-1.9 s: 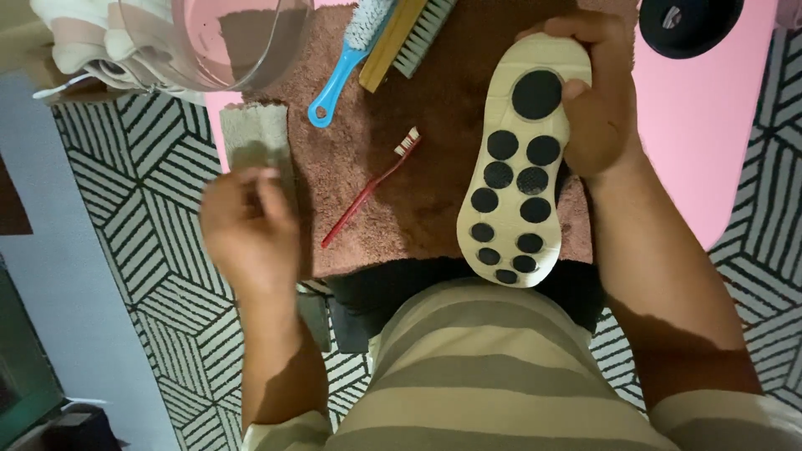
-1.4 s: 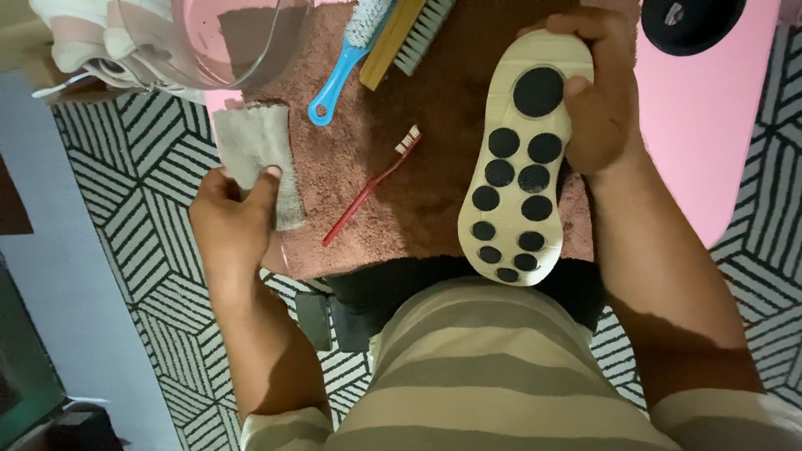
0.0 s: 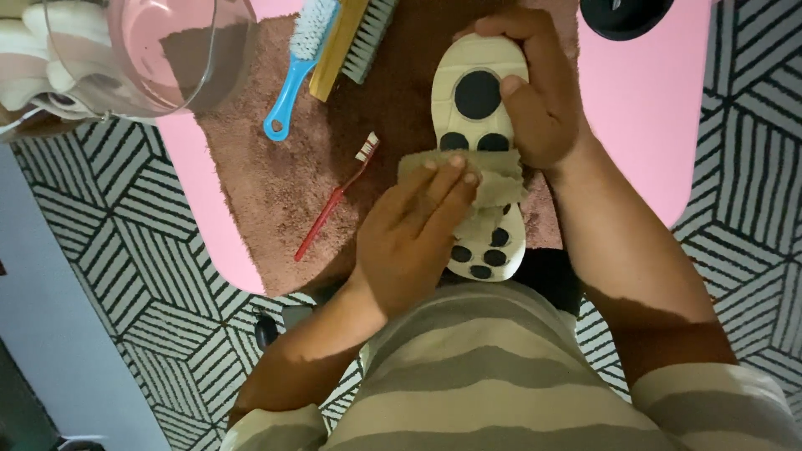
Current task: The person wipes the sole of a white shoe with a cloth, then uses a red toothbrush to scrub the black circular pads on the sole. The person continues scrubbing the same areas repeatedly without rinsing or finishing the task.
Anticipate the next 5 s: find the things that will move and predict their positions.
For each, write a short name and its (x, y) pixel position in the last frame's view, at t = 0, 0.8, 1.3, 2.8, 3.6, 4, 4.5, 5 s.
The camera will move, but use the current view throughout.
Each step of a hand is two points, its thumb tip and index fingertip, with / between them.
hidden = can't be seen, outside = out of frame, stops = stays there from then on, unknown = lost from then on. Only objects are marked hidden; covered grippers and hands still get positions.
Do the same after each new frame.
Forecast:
white shoe with black sole pads: (477, 143) (476, 112) (476, 160) stops
red toothbrush: (338, 194) (338, 194) (338, 194) (338, 194) (338, 194) (338, 194) (340, 190) (266, 186)
folded grey cloth: (477, 194) (473, 173) (465, 216) (456, 263) (216, 212) (226, 211) stops
left hand: (437, 207)/(471, 178) (424, 212)/(450, 176) (456, 234)/(492, 217) (442, 291)/(492, 277) (200, 199)/(187, 172) (203, 200)/(170, 185) (340, 217)/(322, 195) (253, 209)/(250, 201)

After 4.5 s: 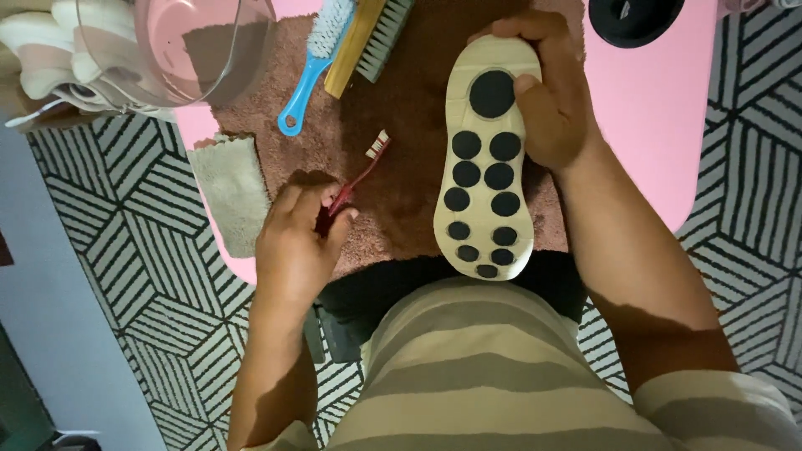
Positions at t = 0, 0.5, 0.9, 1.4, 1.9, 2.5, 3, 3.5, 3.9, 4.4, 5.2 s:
red toothbrush: (350, 187) (278, 178) (138, 83) (146, 73) (141, 74) (237, 152) (404, 186) (431, 164) (424, 163) (428, 166) (424, 150)
left hand: (349, 212)/(333, 190) (266, 198)/(264, 190) (103, 122)/(109, 104) (107, 101)/(128, 84) (108, 107)/(120, 90) (228, 170)/(233, 151) (386, 195)/(389, 180) (409, 180)/(415, 167) (399, 178)/(406, 168) (407, 181)/(412, 173) (398, 165)/(401, 156)

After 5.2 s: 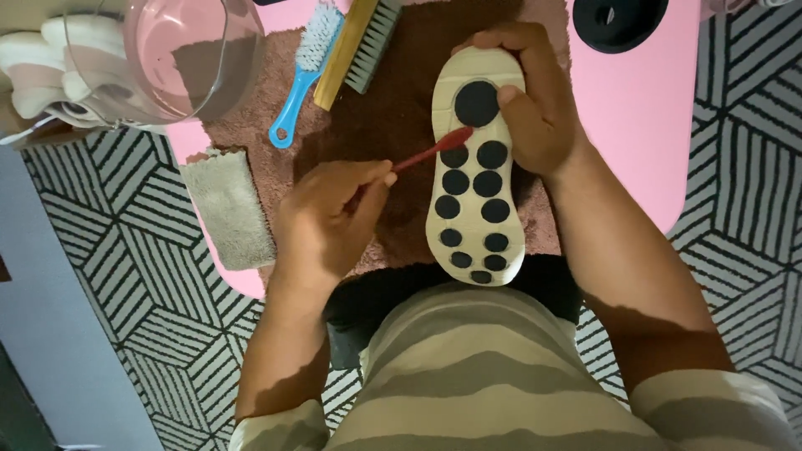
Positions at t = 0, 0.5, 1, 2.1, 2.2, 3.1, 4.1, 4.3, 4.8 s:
red toothbrush: (411, 160) (430, 176) (428, 164) (394, 158) (400, 157) (401, 175) (411, 169) (414, 188) (405, 189)
left hand: (384, 178)/(387, 168) (402, 187)/(412, 177) (403, 177)/(410, 176) (362, 175)/(372, 173) (370, 175)/(377, 171) (374, 192)/(383, 184) (388, 185)/(395, 171) (392, 201)/(398, 187) (381, 200)/(389, 190)

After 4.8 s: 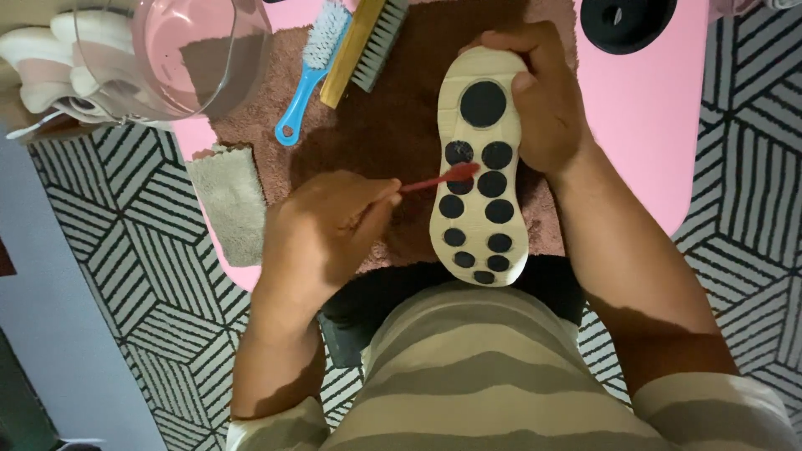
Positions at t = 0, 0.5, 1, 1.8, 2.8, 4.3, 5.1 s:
red toothbrush: (412, 187) (399, 177) (417, 185) (404, 192) (414, 187) (404, 187) (408, 192)
left hand: (389, 197)/(397, 188) (374, 189)/(379, 187) (392, 196)/(400, 186) (379, 199)/(388, 194) (390, 196)/(398, 191) (381, 199)/(388, 196) (384, 200)/(389, 196)

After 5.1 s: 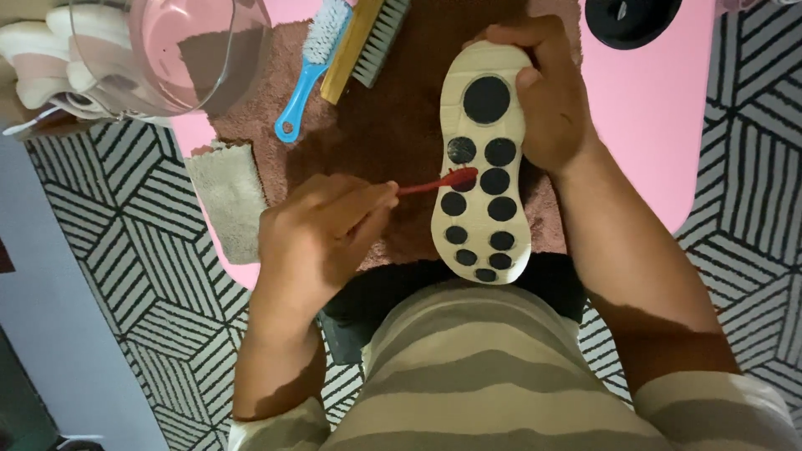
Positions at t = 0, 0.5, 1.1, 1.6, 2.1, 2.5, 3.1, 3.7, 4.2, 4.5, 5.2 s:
white shoe with black sole pads: (481, 164) (484, 166) (482, 165) (483, 165) (483, 165) (484, 167) (477, 166) (472, 167) (466, 167) stops
red toothbrush: (411, 190) (424, 177) (424, 191) (425, 191) (411, 168) (424, 168) (431, 163) (426, 166) (442, 176) stops
left hand: (386, 198)/(392, 194) (398, 184)/(405, 182) (403, 196)/(409, 188) (402, 193)/(410, 191) (384, 179)/(394, 177) (396, 179)/(399, 179) (406, 178)/(409, 166) (398, 176)/(401, 176) (415, 183)/(418, 186) (409, 179)/(414, 192) (412, 171)/(415, 197)
right hand: (525, 70)/(497, 38) (526, 71)/(499, 37) (523, 68)/(497, 38) (525, 68)/(496, 38) (525, 70)/(498, 39) (526, 71)/(498, 39) (531, 69)/(487, 39) (520, 71)/(483, 37) (509, 75)/(474, 37) stops

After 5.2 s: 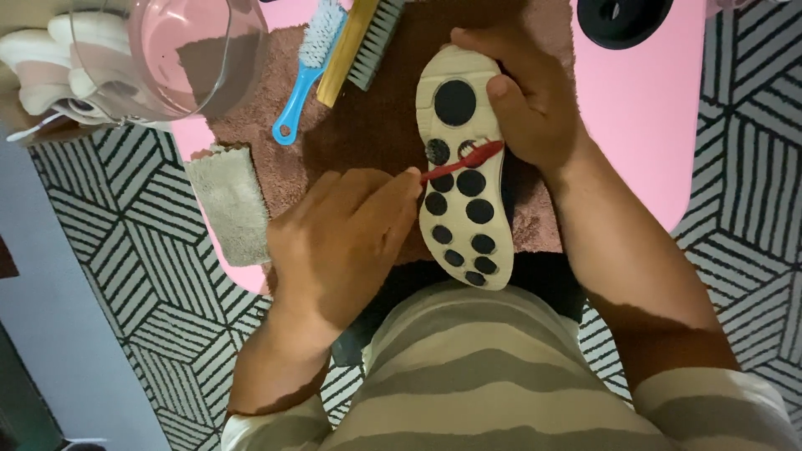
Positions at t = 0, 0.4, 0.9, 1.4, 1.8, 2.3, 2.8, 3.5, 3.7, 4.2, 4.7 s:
white shoe with black sole pads: (459, 168) (457, 169) (459, 168) (461, 168) (468, 166) (471, 168) (475, 167) (487, 167) (494, 167) stops
red toothbrush: (436, 173) (437, 189) (428, 195) (425, 185) (434, 184) (421, 170) (416, 167) (432, 178) (410, 181) (404, 171) (415, 170)
left hand: (404, 172)/(407, 198) (415, 188)/(405, 214) (404, 193)/(405, 213) (396, 191)/(404, 184) (407, 186)/(412, 184) (395, 179)/(402, 172) (389, 181)/(395, 171) (410, 187)/(413, 180) (382, 193)/(389, 182) (384, 176)/(385, 170) (394, 161)/(400, 162)
right hand: (494, 79)/(460, 37) (493, 79)/(459, 37) (495, 77)/(464, 38) (499, 73)/(465, 42) (508, 69)/(475, 45) (513, 66)/(478, 46) (519, 64)/(486, 46) (503, 58)/(506, 51) (517, 50)/(516, 49) (536, 55)/(519, 49) (527, 52)/(520, 51)

